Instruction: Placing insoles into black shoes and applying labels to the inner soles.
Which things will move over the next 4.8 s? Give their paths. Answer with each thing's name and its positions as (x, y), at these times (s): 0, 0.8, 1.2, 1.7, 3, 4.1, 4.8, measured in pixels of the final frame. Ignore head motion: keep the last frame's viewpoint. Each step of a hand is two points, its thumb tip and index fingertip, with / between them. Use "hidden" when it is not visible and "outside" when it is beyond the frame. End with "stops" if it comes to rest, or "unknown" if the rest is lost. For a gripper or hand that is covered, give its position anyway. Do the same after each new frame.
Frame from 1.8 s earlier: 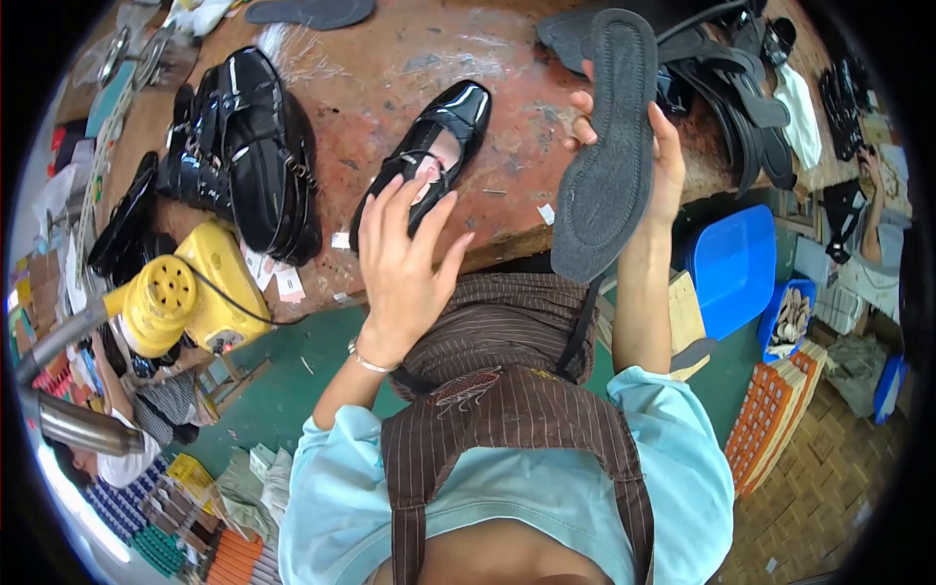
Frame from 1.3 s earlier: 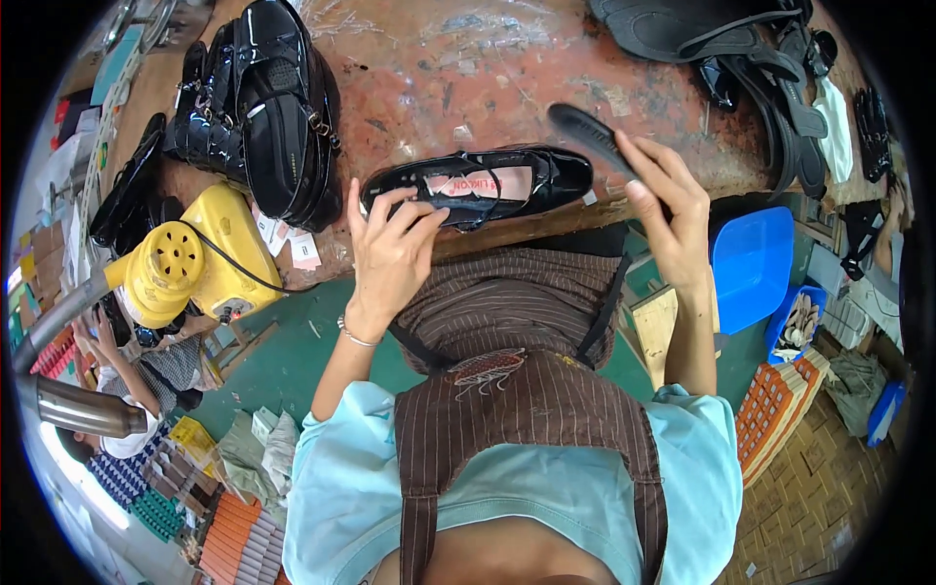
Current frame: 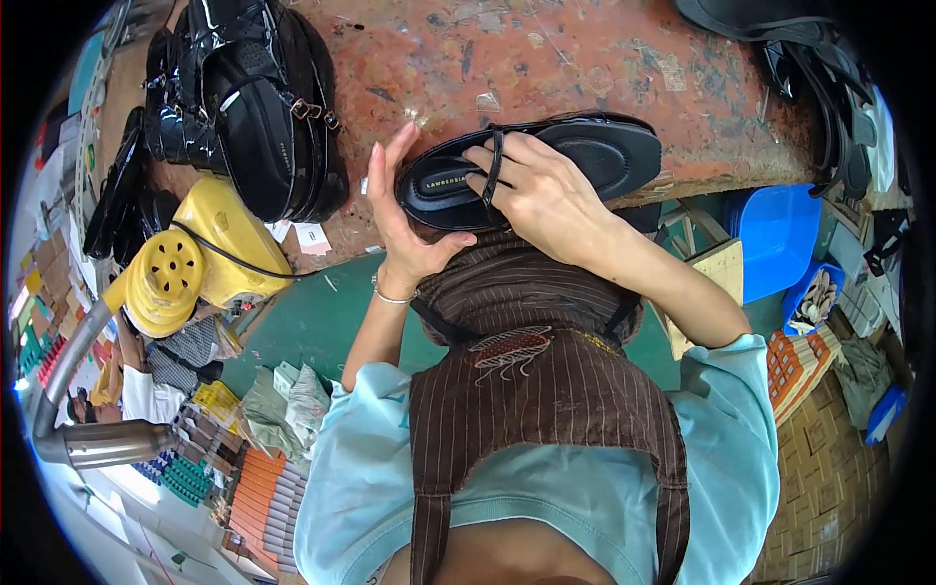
black patent strap shoe: (519, 173) (512, 158) (527, 103) (543, 94) (189, 84) (204, 103) (204, 103)
black insole: (534, 168) (538, 149) (526, 146) (539, 107) (196, 103) (224, 141) (224, 141)
black insole: outside outside outside outside outside outside (719, 50)
left hand: (486, 244)/(371, 138) (452, 189)/(434, 151) (549, 223)/(541, 179) (560, 222)/(545, 182) (307, 165)/(276, 161) (433, 65)/(308, 22) unknown
right hand: (505, 202)/(479, 176) (538, 185)/(507, 164) (550, 147)/(548, 126) (551, 110)/(544, 85) (664, 121)/(633, 74) outside (667, 91)/(653, 47)

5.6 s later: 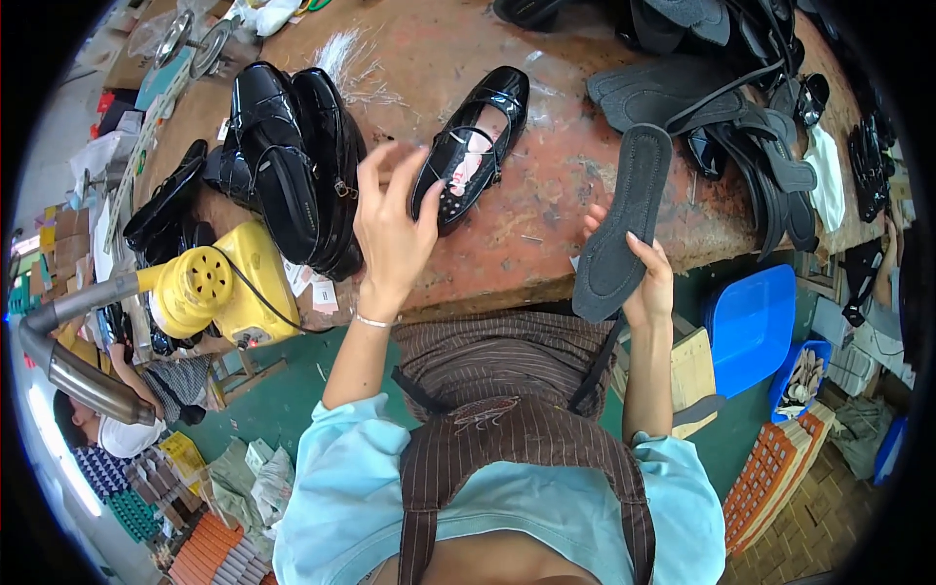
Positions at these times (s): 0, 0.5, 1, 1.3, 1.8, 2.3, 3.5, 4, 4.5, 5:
black patent strap shoe: (471, 146) (467, 152) (467, 152) (496, 135) (492, 223) (496, 246) (475, 254) (479, 257) (484, 254) (495, 232)
black insole: (624, 222) (642, 242) (631, 234) (616, 249) (626, 227) (521, 288) (467, 241) (458, 242) (462, 245) (444, 257)
left hand: (432, 185)/(426, 156) (406, 155)/(411, 146) (411, 72)/(395, 67) (494, 203)/(479, 181) (486, 276)/(482, 267) (506, 279)/(500, 279) (455, 307)/(376, 228) (455, 307)/(397, 230) (431, 280)/(425, 246) (479, 301)/(459, 264)
right hand: (630, 234)/(610, 202) (644, 244)/(624, 218) (652, 235)/(624, 216) (667, 216)/(631, 195) (681, 215)/(666, 182) (600, 264)/(598, 236) (478, 275)/(462, 257) (480, 276)/(463, 259) (461, 288)/(428, 282) (536, 175)/(526, 148)

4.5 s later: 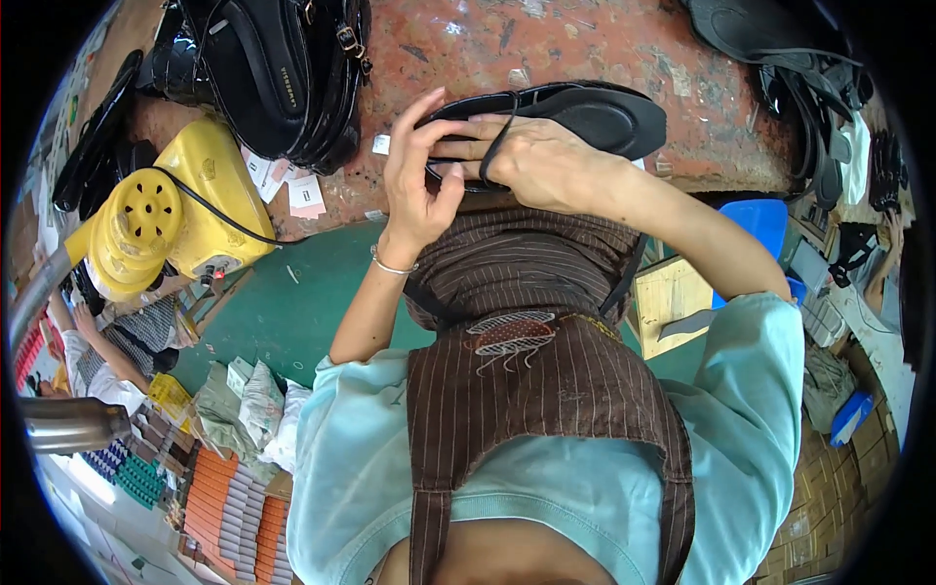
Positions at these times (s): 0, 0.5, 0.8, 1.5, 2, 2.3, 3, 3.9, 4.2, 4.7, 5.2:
black patent strap shoe: (263, 51) (263, 51) (263, 51) (263, 51) (263, 51) (263, 51) (263, 51) (263, 51) (309, 56) (595, 87) hidden
black patent strap shoe: (526, 135) (550, 113) (564, 99) (568, 85) (565, 97) (570, 98) (527, 55) outside outside outside (671, 95)
black insole: (548, 124) (563, 113) (577, 162) (572, 112) (572, 100) (561, 101) (515, 107) (263, 31) (258, 41) (519, 94) (642, 149)
stack of black patent shoes: (333, 85) (333, 85) (333, 85) (333, 85) (333, 85) (333, 85) (333, 85) (333, 85) (331, 68) (572, 115) (614, 46)
left hand: (459, 165)/(452, 120) (517, 193)/(503, 146) (556, 234)/(558, 197) (564, 230)/(562, 188) (568, 230)/(558, 190) (565, 228)/(560, 196) (466, 223)/(456, 213) (286, 67)/(284, 45) (283, 109)/(279, 66) (485, 191)/(462, 111) (550, 173)/(530, 75)
right hand: (494, 175)/(448, 167) (616, 53)/(610, 20) (577, 181)/(577, 154) (569, 119)/(561, 63) (574, 145)/(578, 80) (566, 88)/(566, 65) (677, 49)/(660, 27) (624, 13)/(636, 9) (598, 3)/(612, 1) (744, 69)/(736, 69) (750, 123)/(751, 120)

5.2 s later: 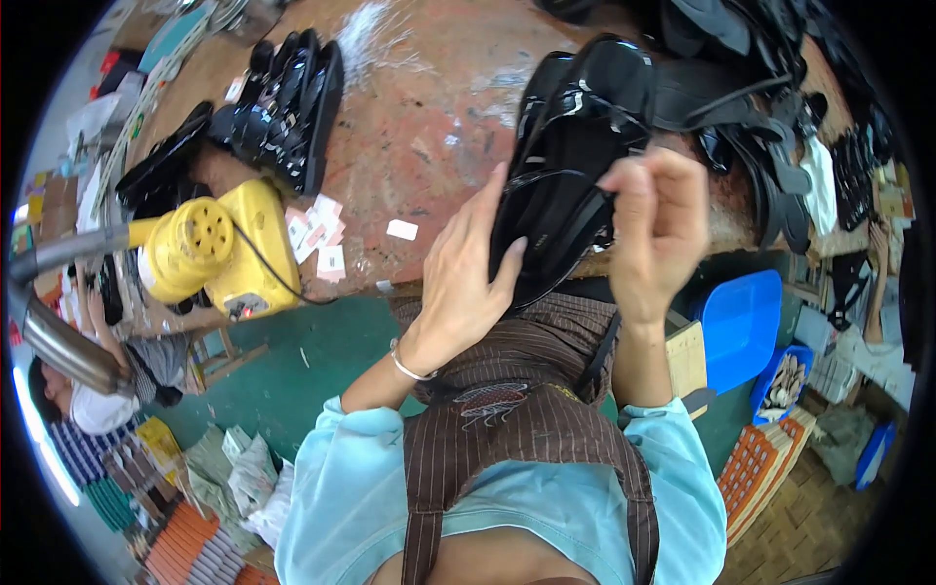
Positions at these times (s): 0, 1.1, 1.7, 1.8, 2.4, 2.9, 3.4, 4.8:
stack of black patent shoes: (538, 139) (534, 117) stops
pink and white paper tag: hidden (353, 243) (398, 245) (418, 244) (492, 296) (628, 329) hidden hidden
left hand: (513, 244)/(494, 170) (344, 247)/(342, 248) (394, 262)/(384, 254) (415, 260)/(397, 262) (484, 295)/(466, 299) (537, 342)/(536, 265) (508, 186)/(529, 129) (536, 154)/(529, 146)
right hand: (637, 164)/(641, 163) (686, 173)/(685, 173) (576, 261)/(576, 243) (509, 278)/(512, 263) (519, 279)/(514, 245) (736, 278)/(727, 260) (550, 188)/(555, 201) (562, 184)/(568, 162)

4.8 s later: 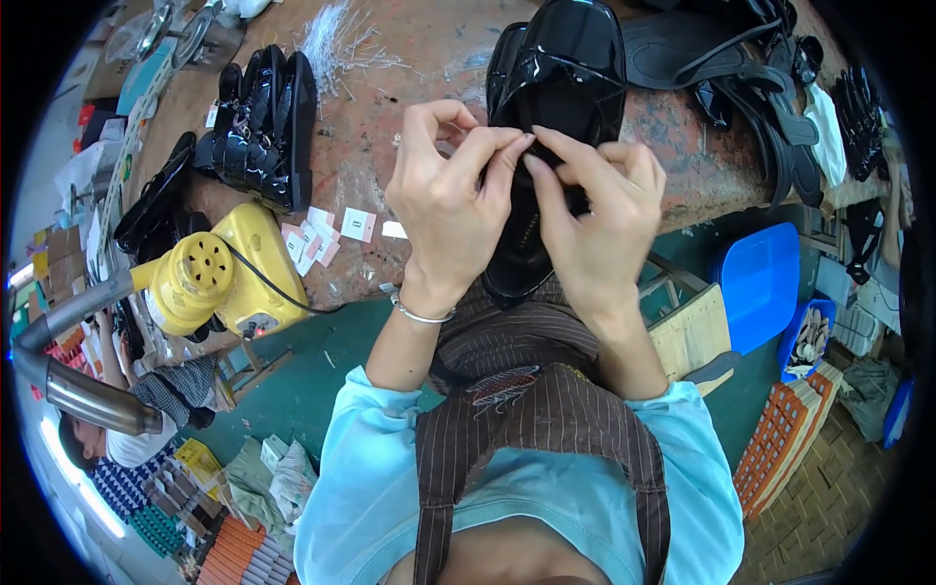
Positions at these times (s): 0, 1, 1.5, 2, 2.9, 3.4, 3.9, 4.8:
black patent strap shoe: (556, 132) (557, 146) (557, 146) (557, 146) (557, 146) (557, 146) (557, 146) (513, 146)
black insole: (544, 175) (544, 175) (544, 175) (544, 175) (544, 175) (544, 175) (544, 175) (511, 200)
pink and white paper tag: hidden (553, 197) (546, 210) (520, 190) (520, 190) (520, 190) (520, 190) (516, 216)
bunch of clear plastic tag fasteners: hidden hidden hidden hidden hidden (379, 17) (584, 25) (625, 99)
left hand: (513, 139)/(503, 132) (518, 191)/(539, 147) (546, 192)/(566, 128) (472, 69)/(405, 1) (342, 25)/(338, 12) (370, 49)/(346, 33) (365, 47)/(327, 37) (468, 204)/(475, 190)
right hand: (544, 166)/(547, 143) (544, 188)/(556, 174) (574, 191)/(574, 182) (702, 141)/(700, 117) (545, 35)/(530, 39) (386, 41)/(406, 30) (618, 83)/(619, 88) (594, 114)/(600, 110)

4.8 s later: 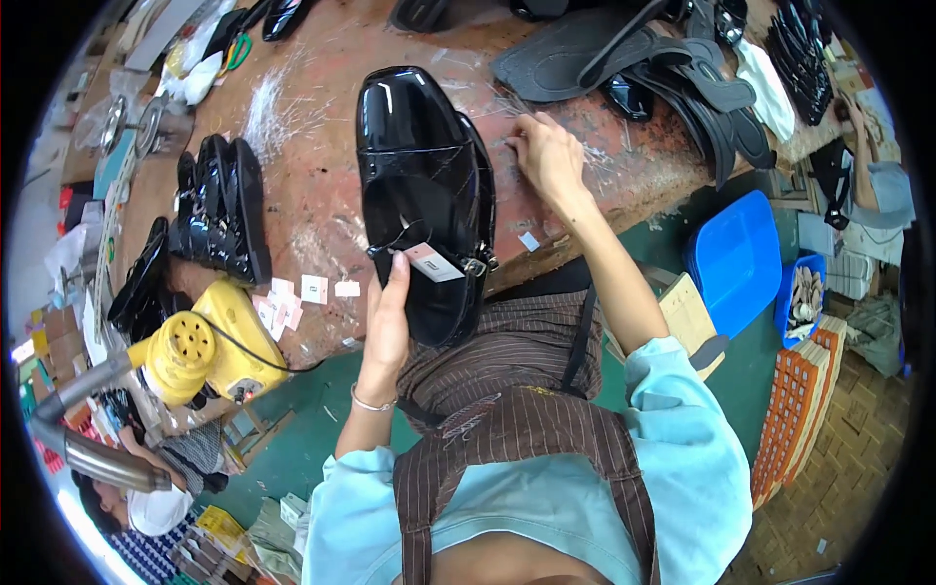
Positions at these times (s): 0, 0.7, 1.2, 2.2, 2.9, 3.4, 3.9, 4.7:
black patent strap shoe: hidden (412, 213) (412, 213) (412, 213) (412, 213) (423, 222) (413, 195) (413, 191)
black patent strap shoe: (420, 197) (250, 191) (336, 210) stops
black insole: (427, 249) (279, 214) (338, 241) stops
pink and white paper tag: (431, 263) (223, 184) (325, 186) stops
pink and white paper tag: hidden hidden hidden (309, 300) (402, 339) hidden hidden hidden
bunch of clear plastic tag fasteners: (534, 117) (526, 146) stops
left hand: (395, 258)/(406, 242) (251, 217)/(263, 199) (328, 284)/(310, 275) (307, 312)/(309, 308) (385, 339)/(381, 336) (416, 243)/(393, 213) (397, 248)/(384, 190) (395, 247)/(386, 192)
right hand: (510, 139)/(516, 133) (574, 124)/(564, 117) (590, 101)/(576, 93) (398, 303)/(405, 297) (416, 323)/(404, 310) (595, 224)/(592, 198) (414, 239)/(418, 236) (411, 230)/(414, 226)

